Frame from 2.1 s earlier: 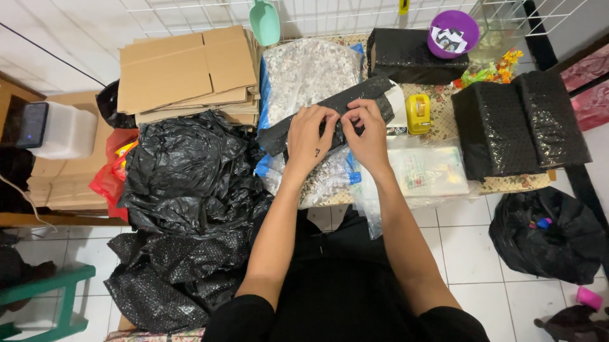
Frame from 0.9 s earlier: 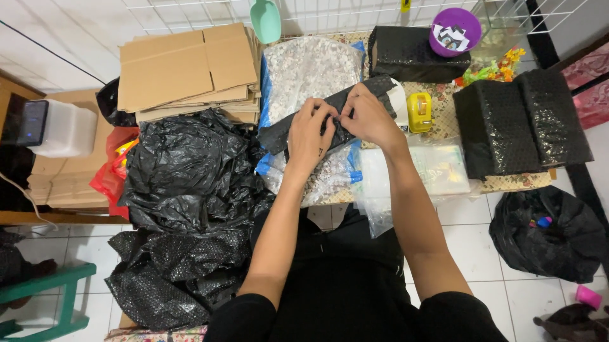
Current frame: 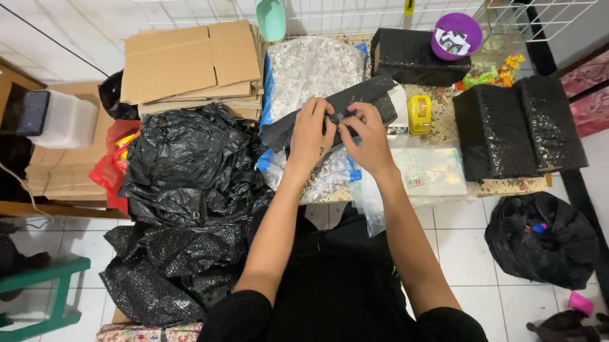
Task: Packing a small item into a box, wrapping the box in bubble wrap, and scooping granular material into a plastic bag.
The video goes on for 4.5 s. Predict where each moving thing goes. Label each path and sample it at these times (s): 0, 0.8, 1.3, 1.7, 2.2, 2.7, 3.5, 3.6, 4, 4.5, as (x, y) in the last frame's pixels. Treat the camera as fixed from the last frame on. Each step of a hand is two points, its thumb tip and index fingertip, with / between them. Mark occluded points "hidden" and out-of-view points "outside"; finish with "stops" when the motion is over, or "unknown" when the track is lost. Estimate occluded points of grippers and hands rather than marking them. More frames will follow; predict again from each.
black bubble-wrapped box: (331, 114) (334, 113) (334, 113) (334, 114) (333, 114) (333, 115) (341, 107) (364, 95) (406, 111) (505, 118)
left hand: (327, 116)/(333, 114) (336, 121)/(341, 112) (339, 120)/(338, 118) (337, 121)/(336, 120) (337, 121)/(337, 123) (340, 126)/(341, 119) (361, 130)/(337, 107) (370, 120)/(345, 101) (377, 104)/(397, 109) (485, 117)/(474, 111)
right hand: (343, 124)/(342, 123) (349, 116)/(345, 111) (348, 113)/(347, 115) (345, 121)/(344, 117) (347, 116)/(346, 119) (354, 121)/(343, 116) (408, 125)/(414, 117) (405, 122)/(412, 111) (446, 157)/(441, 128) (541, 157)/(549, 147)

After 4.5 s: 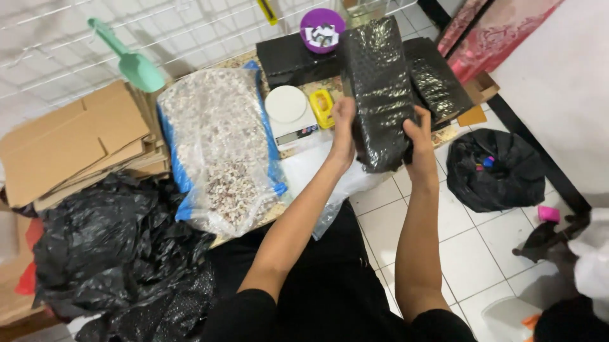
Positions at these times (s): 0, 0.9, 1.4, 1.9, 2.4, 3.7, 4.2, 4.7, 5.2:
black bubble-wrapped box: (379, 92) (444, 64) (447, 64) (454, 69) (433, 68) stops
clear plastic bag: hidden hidden hidden hidden hidden (306, 188) (303, 183) (295, 182) (262, 170)
left hand: (350, 102)/(345, 98) (460, 68)/(418, 75) (457, 72)/(413, 66) (408, 107)/(410, 94) (292, 143)/(295, 135) (289, 175)/(291, 162) (289, 168)/(286, 169) (261, 152)/(268, 154) (228, 152)/(226, 145)
right hand: (408, 120)/(413, 108) (506, 82)/(493, 87) (507, 80)/(515, 73) (481, 103)/(486, 95) (301, 156)/(300, 151) (299, 152)/(299, 154) (298, 153)/(298, 154) (293, 163)/(291, 158) (286, 169)/(281, 142)

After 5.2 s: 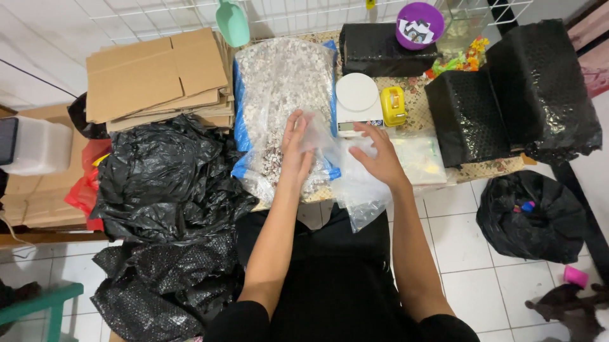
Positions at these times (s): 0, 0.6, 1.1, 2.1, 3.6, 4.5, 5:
clear plastic bag: (328, 147) (315, 117) (289, 128) (264, 125) (285, 122) (279, 131) (269, 129)
mint green scoop: (232, 22) (232, 22) (232, 22) (232, 22) (298, 127) (301, 116) (315, 115)
left hand: (302, 120)/(300, 113) (307, 127)/(274, 96) (268, 120)/(247, 114) (248, 116)/(236, 97) (265, 124)/(274, 119) (252, 126)/(256, 107) (240, 124)/(222, 111)
right hand: (352, 152)/(354, 124) (346, 121)/(339, 123) (325, 123)/(324, 127) (243, 62)/(242, 49) (302, 116)/(297, 108) (316, 133)/(303, 110) (320, 133)/(322, 113)

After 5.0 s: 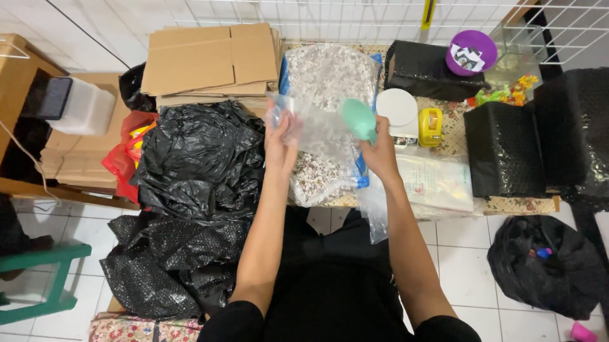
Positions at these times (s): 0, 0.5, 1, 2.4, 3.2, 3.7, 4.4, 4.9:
clear plastic bag: (312, 125) (325, 120) (327, 88) (329, 81) (316, 95) (328, 90) (356, 93) (356, 102)
mint green scoop: (360, 120) (375, 95) (426, 93) (371, 110) (364, 112) (382, 107) (391, 106) (399, 112)
left hand: (286, 115)/(269, 100) (300, 115)/(284, 99) (314, 110)/(309, 103) (325, 114)/(323, 111) (321, 115)/(323, 114) (334, 121)/(334, 126) (340, 123)/(325, 127) (331, 118)/(319, 112)
right hand: (361, 139)/(367, 119) (358, 112)/(377, 95) (400, 96)/(400, 90) (336, 119)/(352, 97) (333, 119)/(344, 112) (345, 109)/(358, 108) (352, 111)/(361, 108) (365, 109)/(367, 107)

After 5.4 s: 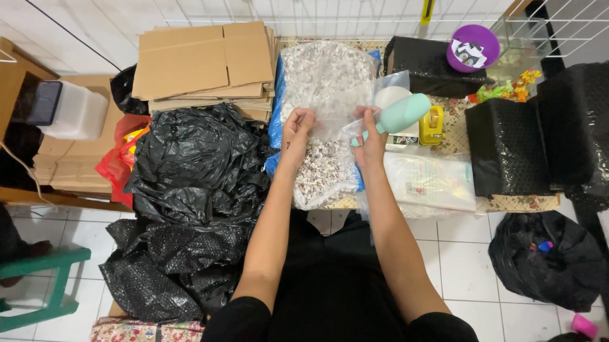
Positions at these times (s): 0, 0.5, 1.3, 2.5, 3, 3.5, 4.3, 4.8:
left hand: (312, 113)/(314, 113) (302, 112)/(306, 119) (317, 116)/(314, 113) (322, 116)/(318, 109) (322, 120)/(303, 98) (315, 116)/(313, 110) (313, 112)/(316, 119) (310, 113)/(314, 111)

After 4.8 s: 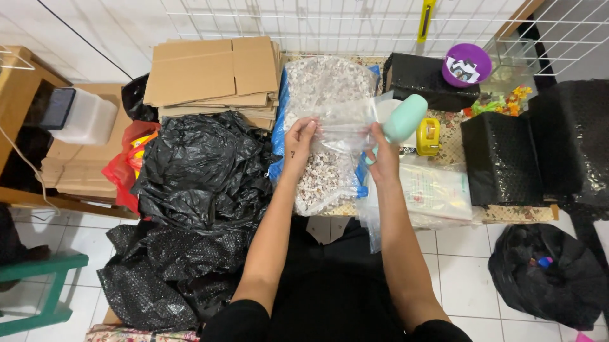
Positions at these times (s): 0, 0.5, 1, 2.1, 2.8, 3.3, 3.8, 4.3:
clear plastic bag: (347, 123) (357, 127) (355, 128) (347, 136) (346, 123) (333, 125) (337, 146) (340, 139)
mint green scoop: (403, 120) (428, 117) (430, 117) (411, 120) (423, 116) (373, 138) (385, 126) (392, 119)
left hand: (315, 121)/(318, 119) (317, 122)/(318, 118) (319, 116)/(318, 114) (311, 116)/(318, 118) (312, 117)/(305, 106) (333, 120)/(335, 116) (319, 117)/(321, 115) (336, 140)/(331, 131)
right hand: (375, 123)/(376, 123) (392, 125)/(395, 122) (394, 128)/(396, 124) (380, 137)/(385, 125) (386, 127)/(394, 122) (344, 145)/(361, 131) (357, 140)/(357, 135) (363, 133)/(362, 126)

